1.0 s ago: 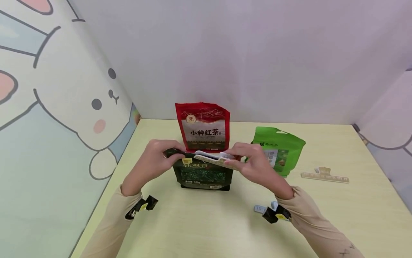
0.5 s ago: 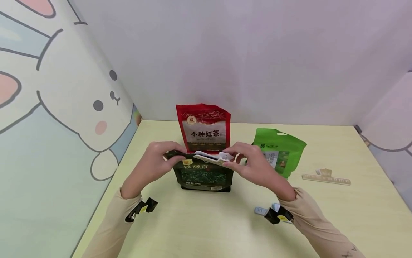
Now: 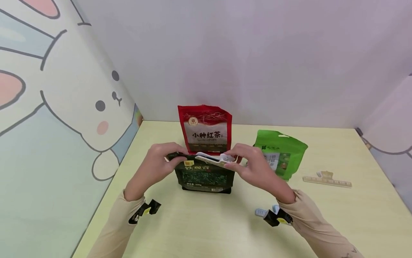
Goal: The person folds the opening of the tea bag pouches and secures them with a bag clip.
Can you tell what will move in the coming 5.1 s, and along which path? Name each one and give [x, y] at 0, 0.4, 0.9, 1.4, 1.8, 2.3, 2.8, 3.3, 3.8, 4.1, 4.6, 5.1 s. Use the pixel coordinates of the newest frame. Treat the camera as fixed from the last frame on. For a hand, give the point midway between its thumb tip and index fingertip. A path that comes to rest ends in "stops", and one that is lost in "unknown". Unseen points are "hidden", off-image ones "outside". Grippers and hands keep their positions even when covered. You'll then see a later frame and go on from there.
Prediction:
dark green tea pouch: [204, 175] [204, 173] [207, 175] [208, 178] [207, 180] [215, 184] stops
left hand: [186, 159] [187, 158] [187, 158] [188, 159] [190, 157] [200, 146] [218, 140] [237, 137] [253, 134] [261, 134] [272, 131] [279, 128]
right hand: [224, 163] [224, 163] [223, 162] [224, 163] [226, 163] [238, 158] [261, 152] [283, 148] [297, 143] [302, 140] [308, 137] [308, 137]

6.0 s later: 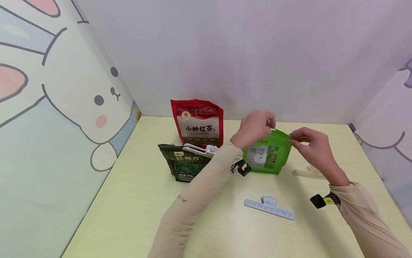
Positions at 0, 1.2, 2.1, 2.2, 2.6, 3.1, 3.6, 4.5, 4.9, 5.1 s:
left hand: [273, 130] [274, 130] [273, 131] [273, 131] [280, 135] stops
right hand: [293, 139] [293, 140] [293, 142] [294, 143] [294, 145] [293, 143] [291, 143] [287, 141] [284, 139] [284, 139]

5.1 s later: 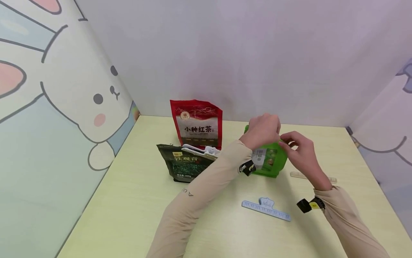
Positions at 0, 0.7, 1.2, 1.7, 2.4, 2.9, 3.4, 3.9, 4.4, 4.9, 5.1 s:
right hand: [282, 141] [284, 144] [286, 146] [288, 147] [289, 148] [295, 150] [296, 153] [300, 156] [307, 161] [312, 166] [313, 168]

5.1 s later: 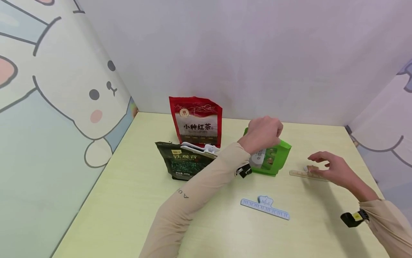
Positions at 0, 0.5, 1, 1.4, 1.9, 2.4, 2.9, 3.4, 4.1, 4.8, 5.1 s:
beige bag clip: [310, 174] [310, 174] [309, 173] [309, 171] [310, 173] [313, 177] [315, 178] [315, 178] [318, 176] [320, 171] [321, 168]
right hand: [313, 167] [312, 171] [311, 172] [313, 175] [313, 176] [315, 176] [318, 178] [319, 178] [322, 176] [326, 171] [329, 167]

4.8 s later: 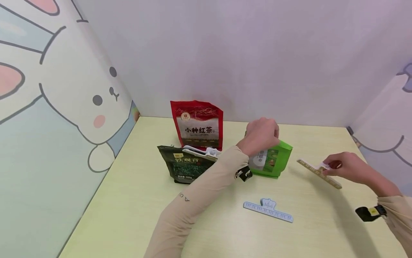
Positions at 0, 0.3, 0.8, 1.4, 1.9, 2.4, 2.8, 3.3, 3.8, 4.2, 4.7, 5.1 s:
beige bag clip: [320, 172] [321, 168] [325, 161] [321, 155] [318, 152] [314, 148] [311, 145] [306, 145] [302, 147] [299, 147] [297, 148] [295, 148]
left hand: [276, 142] [276, 142] [274, 140] [273, 139] [272, 139] [274, 141] [273, 142] [273, 141] [272, 140] [271, 138] stops
right hand: [327, 172] [330, 168] [336, 161] [334, 156] [331, 154] [327, 151] [324, 148] [320, 149] [315, 149] [312, 149] [308, 150] [305, 149]

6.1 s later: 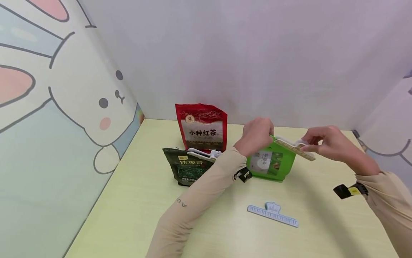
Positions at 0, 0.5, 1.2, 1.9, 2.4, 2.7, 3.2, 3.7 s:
beige bag clip: [295, 148] [292, 148] [289, 146] [289, 145] [287, 144] [285, 142] stops
left hand: [269, 140] [263, 137] [262, 137] [261, 135] [262, 135] [260, 134] stops
right hand: [306, 149] [300, 148] [298, 147] [296, 146] [296, 144] [295, 142] [291, 142] [291, 142]

